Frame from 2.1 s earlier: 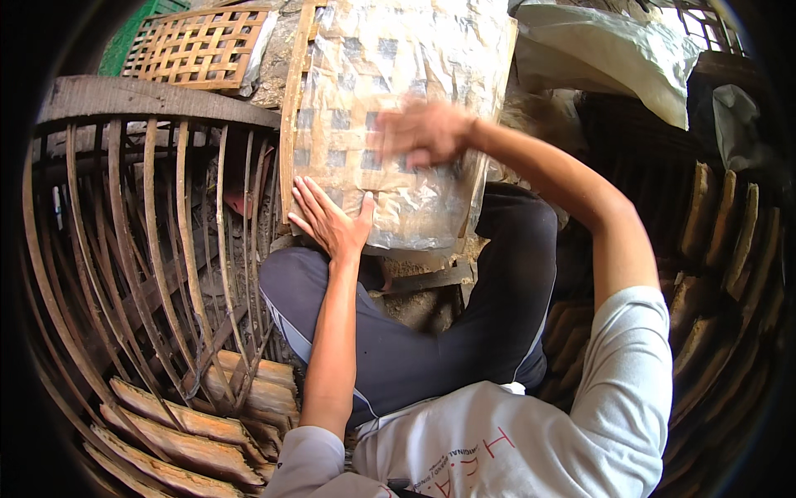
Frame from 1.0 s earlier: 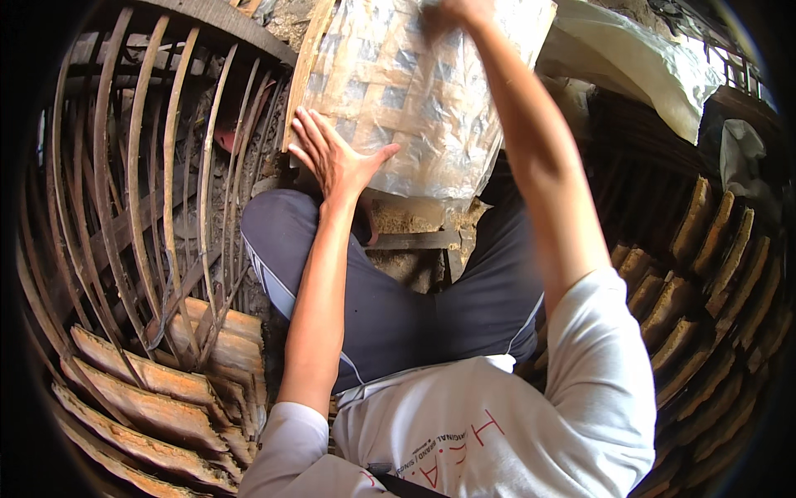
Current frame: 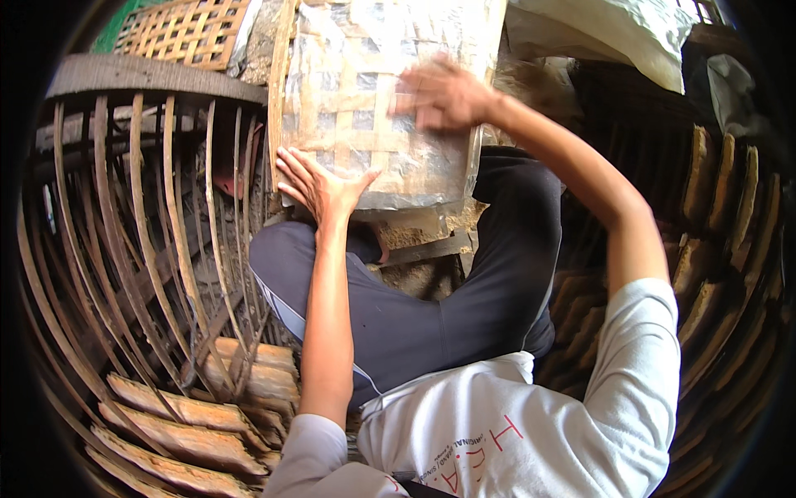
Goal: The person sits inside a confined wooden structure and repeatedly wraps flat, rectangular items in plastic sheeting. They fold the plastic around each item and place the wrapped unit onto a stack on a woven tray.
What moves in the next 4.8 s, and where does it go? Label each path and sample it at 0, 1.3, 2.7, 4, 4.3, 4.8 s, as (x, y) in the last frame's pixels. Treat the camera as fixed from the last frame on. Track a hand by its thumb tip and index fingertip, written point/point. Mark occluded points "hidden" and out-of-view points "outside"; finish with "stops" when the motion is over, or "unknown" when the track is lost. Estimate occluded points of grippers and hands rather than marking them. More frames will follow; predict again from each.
woven bamboo tray lined with plastic: (379, 81) (386, 75) (388, 79) (335, 141) stops
left hand: (375, 170)/(286, 149) (299, 81)/(275, 74) (290, 76)/(285, 73) (383, 366)/(391, 357) (392, 337)/(396, 337) (396, 349)/(393, 352)
right hand: (426, 72)/(426, 46) (445, 75)/(488, 66) (455, 64)/(488, 69) (433, 56)/(440, 21) (440, 93)/(436, 56) (451, 97)/(406, 64)

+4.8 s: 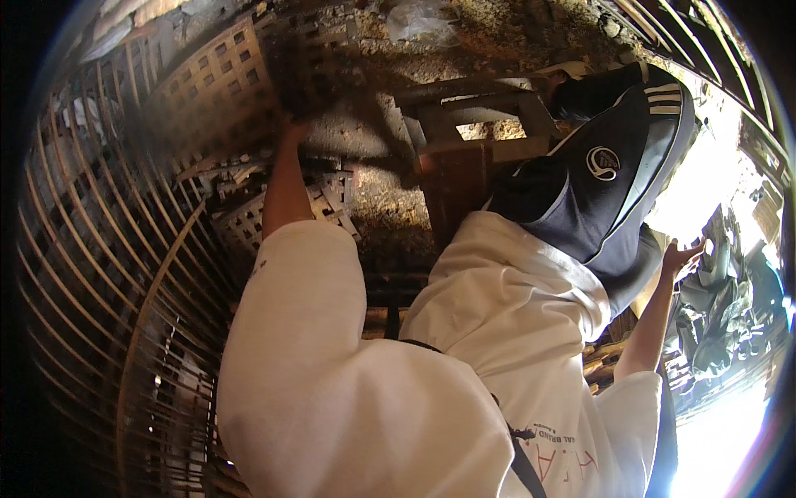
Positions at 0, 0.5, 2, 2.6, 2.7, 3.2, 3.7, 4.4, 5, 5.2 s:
bare woven bamboo tray: (218, 85) (217, 90) (230, 142) (217, 149) (221, 152) (261, 178) (229, 177) (378, 104) (744, 119) hidden
left hand: (314, 115)/(298, 110) (300, 115)/(281, 101) (239, 126)/(222, 97) (178, 137)/(161, 115) (177, 121)/(162, 104) (238, 163)/(201, 157) (208, 167)/(176, 160) (299, 161)/(318, 109) unknown
right hand: (677, 238)/(703, 235) (671, 250)/(697, 247) (651, 180)/(677, 184) (646, 177)/(670, 178) (645, 180)/(670, 180) (640, 179)/(663, 176) (635, 166)/(658, 161) (638, 170)/(663, 163) (639, 181)/(656, 173) (679, 220)/(685, 195)

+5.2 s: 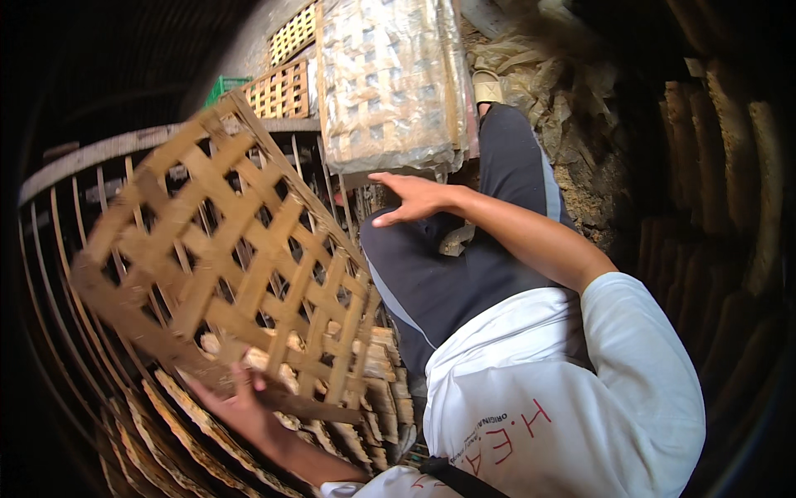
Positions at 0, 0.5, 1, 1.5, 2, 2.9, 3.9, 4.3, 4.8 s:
bare woven bamboo tray: (234, 261) (258, 90) (349, 78) (368, 98) stops
crumpled translucent yellowish plastic sheet: hidden hidden hidden hidden hidden (526, 76) (547, 57) (567, 144) (580, 186)
left hand: (225, 360)/(180, 361) (124, 138)/(116, 133) (330, 210)/(311, 203) (529, 192)/(516, 159) (548, 190)/(544, 167) (557, 189)/(553, 178) (547, 169)/(542, 161) (554, 143)/(560, 103) (581, 168)/(579, 152)
right hand: (377, 226)/(370, 173) (388, 91)/(387, 106) (407, 86)/(416, 103) (476, 58)/(485, 41) (521, 126)/(504, 105) (516, 54)/(512, 44) (592, 34)/(597, 45) (608, 141)/(606, 136) (611, 195)/(621, 172)

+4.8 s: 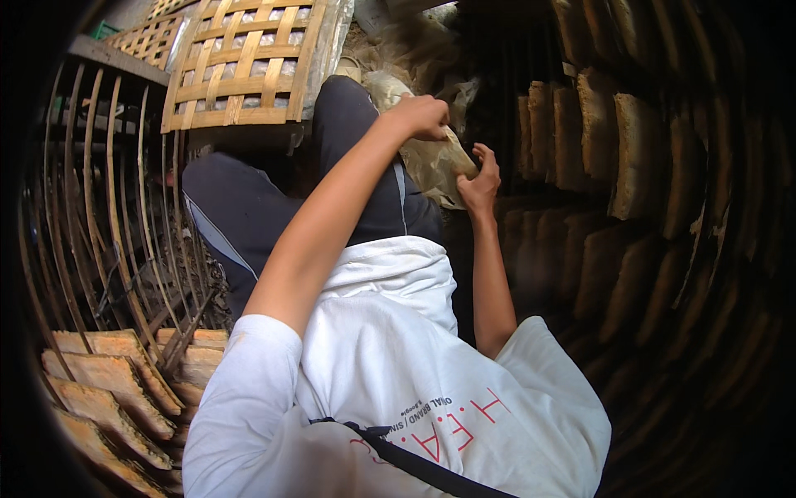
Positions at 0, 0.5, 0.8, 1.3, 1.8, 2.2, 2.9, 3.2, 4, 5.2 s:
crumpled translucent yellowish plastic sheet: (435, 156) (452, 164) (455, 165) (438, 156) (442, 149) (432, 143) (434, 147) (433, 146) (429, 142) (435, 163)
left hand: (440, 138)/(438, 126) (432, 161)/(453, 120) (443, 148)/(454, 125) (456, 126)/(449, 122) (450, 119)/(446, 118) (449, 119)/(444, 118) (451, 122)/(447, 120) (450, 122)/(445, 120) (444, 116)/(437, 113) (447, 146)/(443, 142)
right hand: (465, 165)/(478, 145) (480, 160)/(476, 155) (497, 143)/(474, 148) (459, 146)/(464, 136) (487, 264)/(476, 227) (514, 477)/(508, 471) (543, 456)/(536, 454) (580, 395)/(570, 393) (624, 315)/(635, 266) (455, 171)/(458, 163)

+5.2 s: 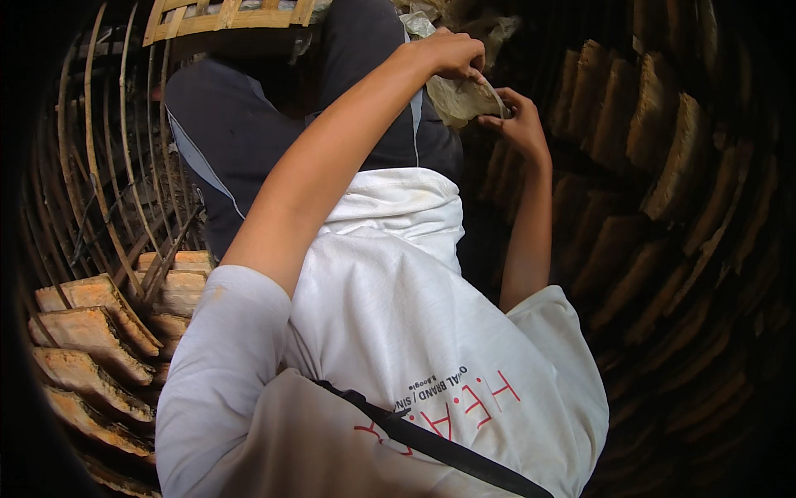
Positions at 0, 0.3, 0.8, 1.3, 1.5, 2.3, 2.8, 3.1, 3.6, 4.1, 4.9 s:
crumpled translucent yellowish plastic sheet: (460, 95) (460, 93) (458, 94) (458, 97) (454, 93) (454, 95) (454, 91) (471, 93) (478, 91) (470, 91) (444, 43)
left hand: (479, 79)/(473, 74) (474, 78)/(470, 67) (484, 81)/(471, 65) (486, 89)/(471, 70) (482, 84)/(469, 67) (491, 79)/(478, 63) (492, 79)/(480, 63) (494, 70)/(484, 50) (480, 90)/(489, 74) (495, 47)/(498, 38) (510, 181)/(519, 135)
right hand: (481, 107)/(485, 99) (482, 91)/(488, 83) (477, 102)/(480, 89) (475, 100)/(477, 87) (474, 84)/(471, 74) (470, 100)/(473, 91) (469, 96)/(472, 87) (495, 121)/(495, 111) (485, 93)/(486, 92) (484, 102)/(481, 102) (466, 50)/(465, 52)

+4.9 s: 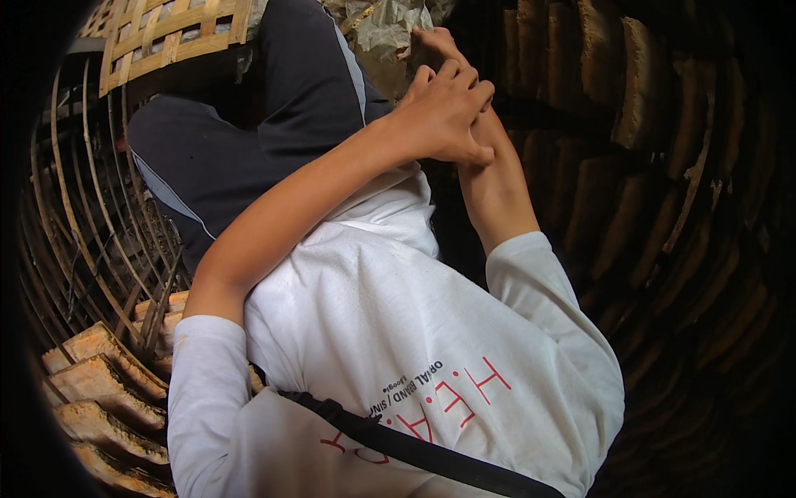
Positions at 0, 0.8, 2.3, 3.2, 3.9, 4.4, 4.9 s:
crumpled translucent yellowish plastic sheet: (392, 31) (405, 33) (435, 62) (439, 55) (429, 74) (429, 78) (423, 81)
left hand: (479, 147)/(479, 100) (475, 117)/(470, 76) (444, 30)/(437, 25) (426, 8)/(422, 1) (447, 61)/(445, 51) stops
right hand: (415, 33)/(415, 37) (422, 57)/(427, 45) (448, 85)/(449, 79) (443, 89)/(444, 84) (441, 76)/(442, 72) (438, 85)/(440, 78) (434, 92)/(430, 82)

